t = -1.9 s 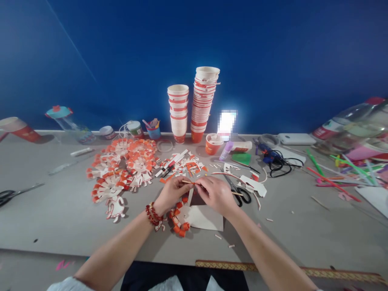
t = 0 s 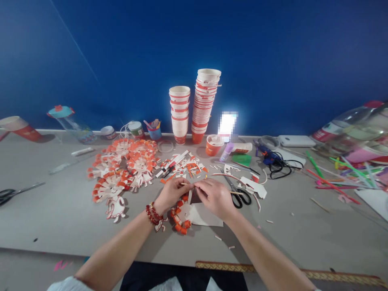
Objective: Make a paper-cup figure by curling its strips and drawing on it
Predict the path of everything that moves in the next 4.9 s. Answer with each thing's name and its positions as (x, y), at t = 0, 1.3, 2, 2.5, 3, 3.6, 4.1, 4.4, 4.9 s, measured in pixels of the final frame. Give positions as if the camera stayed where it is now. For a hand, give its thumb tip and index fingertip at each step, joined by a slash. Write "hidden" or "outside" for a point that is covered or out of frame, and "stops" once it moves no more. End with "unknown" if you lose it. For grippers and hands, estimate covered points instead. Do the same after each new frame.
blank paper-cup figure with curled orange strips: (189, 213) (190, 205) (189, 203) (188, 203) (189, 203) (188, 203) (191, 193) (190, 188) (195, 196)
thin wooden stick: (212, 189) (213, 188) (212, 189) (213, 190) (211, 191) (211, 191) (219, 186) (224, 184) (239, 198)
left hand: (195, 185)/(190, 190) (194, 183)/(191, 188) (194, 183)/(190, 188) (193, 185)/(190, 189) (192, 188)/(189, 189) (191, 188)/(188, 189) (194, 188)/(193, 179) (187, 178)/(185, 174) (197, 189)/(193, 180)
right hand: (198, 188)/(195, 190) (198, 186)/(195, 190) (196, 187)/(195, 190) (194, 188)/(193, 192) (193, 189)/(195, 195) (192, 189)/(195, 198) (201, 181)/(197, 181) (213, 179)/(207, 177) (198, 191)/(195, 177)

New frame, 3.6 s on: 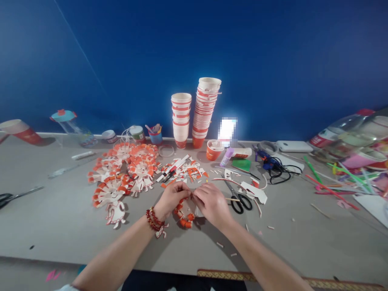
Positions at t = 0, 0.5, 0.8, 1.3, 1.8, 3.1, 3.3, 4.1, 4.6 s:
blank paper-cup figure with curled orange strips: (190, 209) (193, 198) (191, 193) (197, 201) (202, 188) (198, 201) (198, 203) (201, 212) (193, 193)
thin wooden stick: (212, 196) (221, 191) (226, 190) (240, 203) stops
left hand: (193, 193)/(189, 194) (196, 193)/(194, 183) (188, 183)/(186, 179) (199, 194)/(194, 185) (193, 192)/(192, 174) (203, 197)/(197, 201) (204, 198)/(200, 201) (208, 208)/(207, 207) (198, 190)/(196, 184)
right hand: (194, 194)/(196, 203) (203, 186)/(199, 186) (215, 184)/(208, 182) (200, 196)/(196, 181) (204, 182)/(205, 177) (212, 181)/(214, 165) (213, 184)/(215, 162) (212, 189)/(209, 170) (202, 204)/(201, 170)

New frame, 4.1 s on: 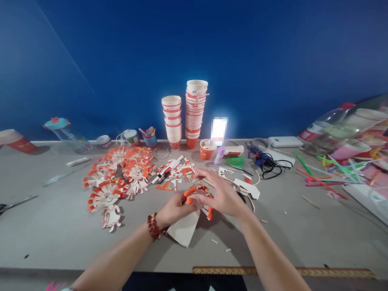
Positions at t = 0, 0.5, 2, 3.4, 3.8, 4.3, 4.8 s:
blank paper-cup figure with curled orange strips: (193, 209) (185, 191) (189, 189) (186, 195) (186, 195) (185, 200) (184, 206)
left hand: (199, 205)/(199, 205) (190, 189)/(189, 183) (183, 183)/(181, 183) (178, 177)/(178, 180) (174, 174)/(177, 176) (173, 175)/(174, 178) (179, 180)/(180, 179)
right hand: (202, 186)/(199, 168) (192, 201)/(192, 168) (194, 183)/(198, 170) (189, 189)/(190, 172) (189, 188)/(190, 171) (187, 193)/(186, 175) (185, 199)/(182, 177)

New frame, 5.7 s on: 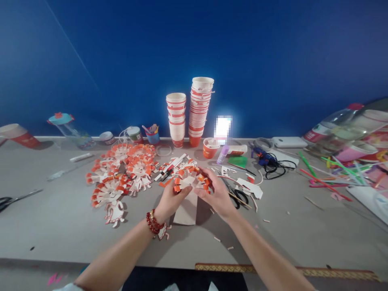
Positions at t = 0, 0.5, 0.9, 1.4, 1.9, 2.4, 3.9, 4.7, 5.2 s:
blank paper-cup figure with curled orange strips: (190, 192) (191, 195) (188, 186) (194, 191) (195, 192) (195, 192) (195, 197) (192, 198) (196, 183)
left hand: (191, 186)/(190, 183) (193, 189)/(192, 187) (188, 183)/(188, 181) (191, 187)/(195, 189) (185, 178)/(193, 179) (185, 178)/(190, 182) (197, 193)/(196, 169) (190, 184)/(195, 179) (184, 184)/(180, 167)
right hand: (195, 189)/(198, 169) (205, 177)/(202, 174) (194, 189)/(195, 174) (203, 177)/(200, 179) (201, 176)/(199, 177) (201, 176)/(199, 176) (195, 189)/(197, 188) (195, 190)/(191, 185) (201, 182)/(200, 180)

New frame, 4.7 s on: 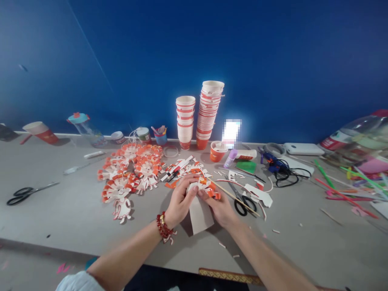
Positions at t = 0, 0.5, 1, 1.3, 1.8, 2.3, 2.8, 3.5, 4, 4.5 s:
blank paper-cup figure with curled orange strips: (198, 201) (203, 187) (194, 187) (195, 191) (194, 192) (193, 191) (197, 193) (202, 204) (194, 190) (192, 202)
left hand: (196, 187)/(201, 182) (191, 186)/(187, 169) (192, 181)/(194, 180) (194, 184)/(196, 180) (194, 185)/(192, 187) (193, 183)/(194, 183) (197, 188)/(195, 189) (206, 197)/(206, 197) (197, 187)/(195, 180) (170, 181)/(172, 175)
right hand: (201, 193)/(197, 188) (207, 186)/(206, 184) (197, 197)/(204, 174) (197, 195)/(202, 169) (197, 199)/(199, 172) (205, 195)/(205, 172) (206, 190)/(201, 177) (213, 179)/(212, 171) (207, 183)/(210, 167) (212, 189)/(214, 175)

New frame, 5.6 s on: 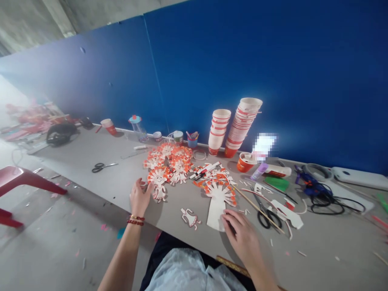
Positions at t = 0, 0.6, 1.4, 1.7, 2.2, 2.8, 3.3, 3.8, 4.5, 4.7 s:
paper-cup doll with drawn face and dress: (158, 183) (156, 184) (187, 201) (191, 202) (191, 204) (192, 209) (193, 208) stops
left hand: (152, 183)/(144, 180) (149, 179)/(147, 176) (185, 193)/(182, 185) (190, 194)/(190, 191) (191, 194)/(190, 188) (193, 200)/(191, 194) stops
right hand: (225, 221)/(222, 219) (227, 221)/(223, 217) (205, 198)/(208, 184) (210, 201)/(210, 193) (211, 201)/(208, 197) (210, 211)/(212, 208) (206, 215)/(217, 213) (214, 203)/(213, 209) (215, 205)/(212, 210) (215, 202)/(213, 209)

